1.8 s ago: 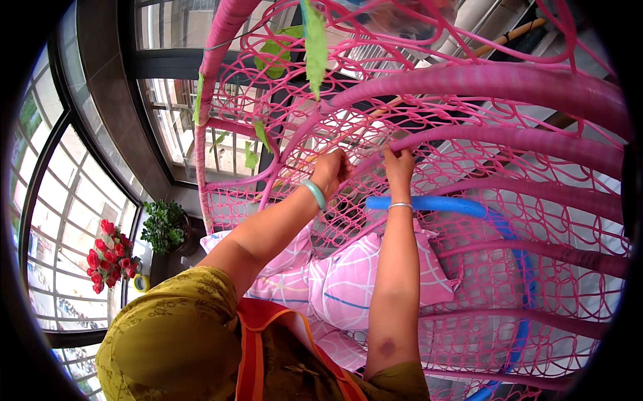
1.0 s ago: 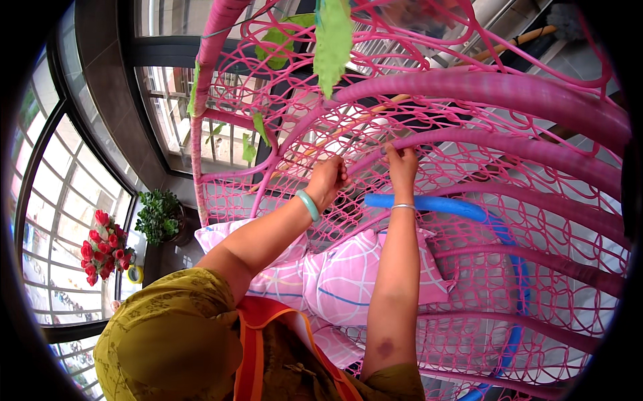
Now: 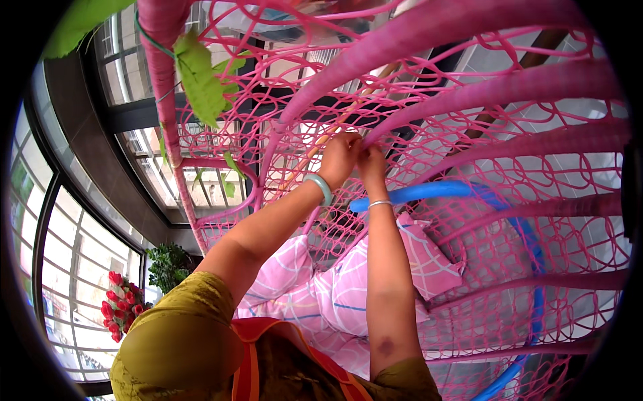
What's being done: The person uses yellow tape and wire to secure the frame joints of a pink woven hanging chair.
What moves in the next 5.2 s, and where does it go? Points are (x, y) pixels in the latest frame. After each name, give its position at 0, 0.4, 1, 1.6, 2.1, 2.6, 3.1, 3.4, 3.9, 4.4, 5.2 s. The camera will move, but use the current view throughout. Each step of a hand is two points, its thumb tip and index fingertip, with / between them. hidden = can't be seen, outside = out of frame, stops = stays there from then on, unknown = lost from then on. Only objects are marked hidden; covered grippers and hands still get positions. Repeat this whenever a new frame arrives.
clear plastic tape strip: hidden hidden (349, 152) (349, 153) (340, 161) (331, 168) (353, 183) (351, 168) (357, 182) (352, 171) (344, 233)
left hand: (359, 142)/(360, 141) (355, 141)/(358, 139) (353, 135)/(357, 134) (346, 143)/(347, 140) (327, 150)/(330, 150) (314, 179)/(312, 186) (340, 197)/(339, 203) (345, 199)/(349, 204) (350, 209)/(350, 213) (357, 152)/(367, 140) (332, 169)/(343, 158)
right hand: (354, 145)/(360, 149) (350, 150)/(355, 146) (354, 158)/(356, 139) (361, 153)/(354, 141) (358, 149)/(353, 142) (362, 149)/(355, 144) (375, 160)/(371, 159) (345, 172)/(355, 177) (358, 190)/(363, 193) (328, 188)/(331, 188) (349, 256)/(351, 253)

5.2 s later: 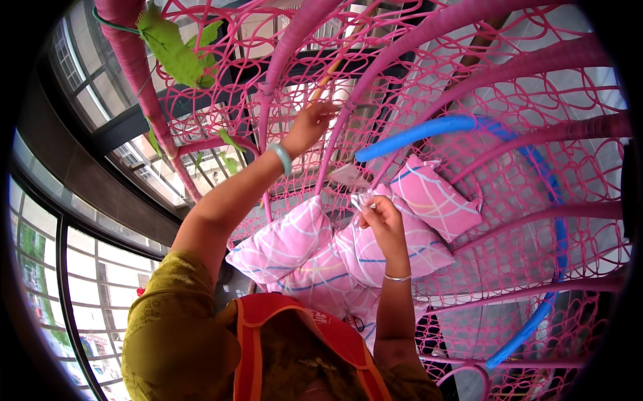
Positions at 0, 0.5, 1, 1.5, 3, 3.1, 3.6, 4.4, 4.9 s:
clear plastic tape strip: (352, 185) (339, 218) (318, 223) (299, 224) (304, 211) (311, 210) (311, 206) (338, 113) (337, 115)
left hand: (325, 123)/(334, 110) (325, 178)/(344, 205) (299, 190)/(326, 213) (282, 199)/(296, 200) (300, 192)/(299, 158) (305, 201)/(306, 162) (301, 198)/(308, 183) (333, 129)/(335, 125) (342, 112)/(341, 109)
right hand: (361, 209)/(363, 205) (352, 220)/(347, 214) (329, 247)/(325, 229) (319, 258)/(314, 241) (335, 210)/(332, 203) (327, 195)/(321, 193) (327, 181)/(326, 183) (356, 110)/(362, 104) (351, 111)/(354, 108)

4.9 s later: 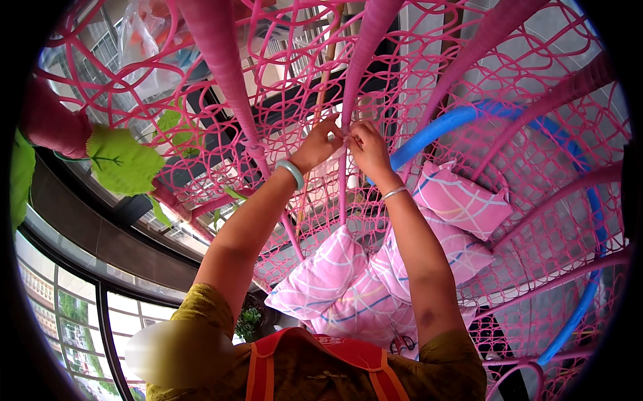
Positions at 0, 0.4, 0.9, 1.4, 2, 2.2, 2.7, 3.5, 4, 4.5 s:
clear plastic tape strip: (338, 146) (333, 151) (324, 157) (325, 157) (326, 157) (327, 156) (330, 149) (332, 161) (327, 152) (325, 146)
left hand: (342, 141)/(341, 138) (336, 143)/(336, 139) (335, 141)/(335, 138) (335, 141)/(336, 138) (335, 141)/(335, 139) (334, 138)/(334, 137) (335, 131)/(337, 129) (336, 131)/(338, 129) (327, 130)/(330, 126) (326, 126)/(331, 124)
right hand: (350, 138)/(352, 134) (350, 140)/(350, 134) (355, 134)/(356, 132) (350, 123)/(354, 122) (351, 121)/(348, 117) (350, 127)/(346, 119) (339, 128)/(344, 118) (337, 126)/(349, 121) stops

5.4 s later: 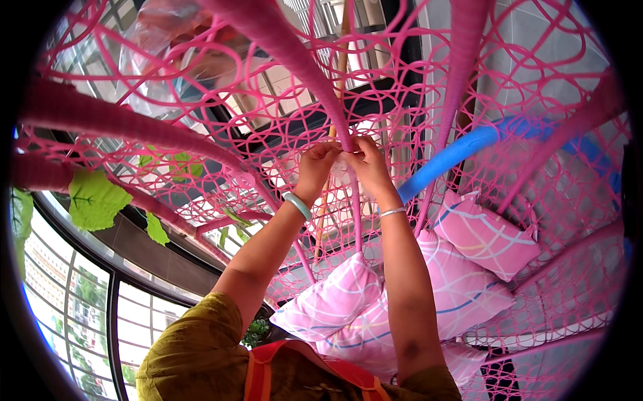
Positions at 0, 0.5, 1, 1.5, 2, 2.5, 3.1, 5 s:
clear plastic tape strip: (342, 168) (346, 167) (363, 175) (368, 172) (366, 162) (353, 208) outside outside
left hand: (337, 149)/(341, 146) (336, 146)/(339, 143) (349, 145)/(355, 144) (351, 145)/(355, 141) (340, 151)/(340, 150) (333, 205)/(333, 205) (144, 390)/(145, 374) (340, 167)/(341, 161)
right hand: (345, 155)/(347, 141) (347, 155)/(349, 141) (358, 154)/(358, 145) (361, 152)/(360, 147) (356, 152)/(355, 148) (363, 150)/(364, 147) (365, 151)/(365, 146) (358, 154)/(359, 150)

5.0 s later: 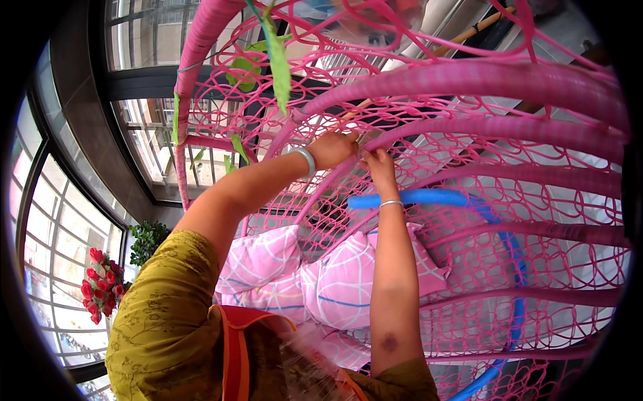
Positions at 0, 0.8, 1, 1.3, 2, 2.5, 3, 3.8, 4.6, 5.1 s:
left hand: (347, 153)/(349, 148) (332, 147)/(335, 142) (350, 150)/(352, 146) (354, 142)/(354, 140) (361, 149)/(359, 147) (356, 151)/(355, 149) (347, 156)/(353, 144) (360, 142)/(361, 133) (365, 139)/(366, 138) (372, 138)/(370, 144)

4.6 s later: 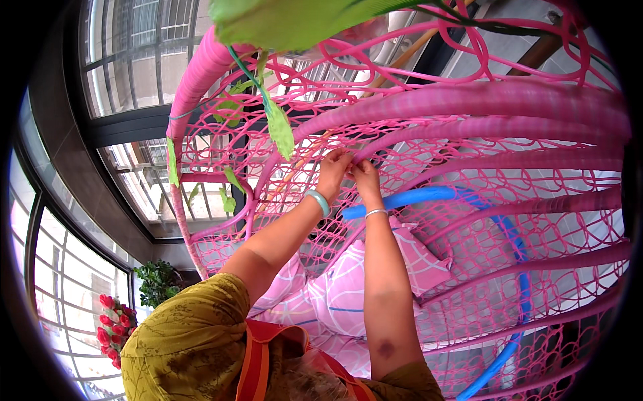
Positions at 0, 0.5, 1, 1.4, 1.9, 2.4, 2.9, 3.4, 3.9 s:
left hand: (349, 154)/(349, 151) (355, 151)/(354, 157) (351, 147)/(351, 152) (353, 156)/(352, 160) (347, 154)/(348, 155) (348, 157)/(350, 155) (346, 158)/(350, 155) (347, 162)/(349, 156) (344, 167)/(346, 156)

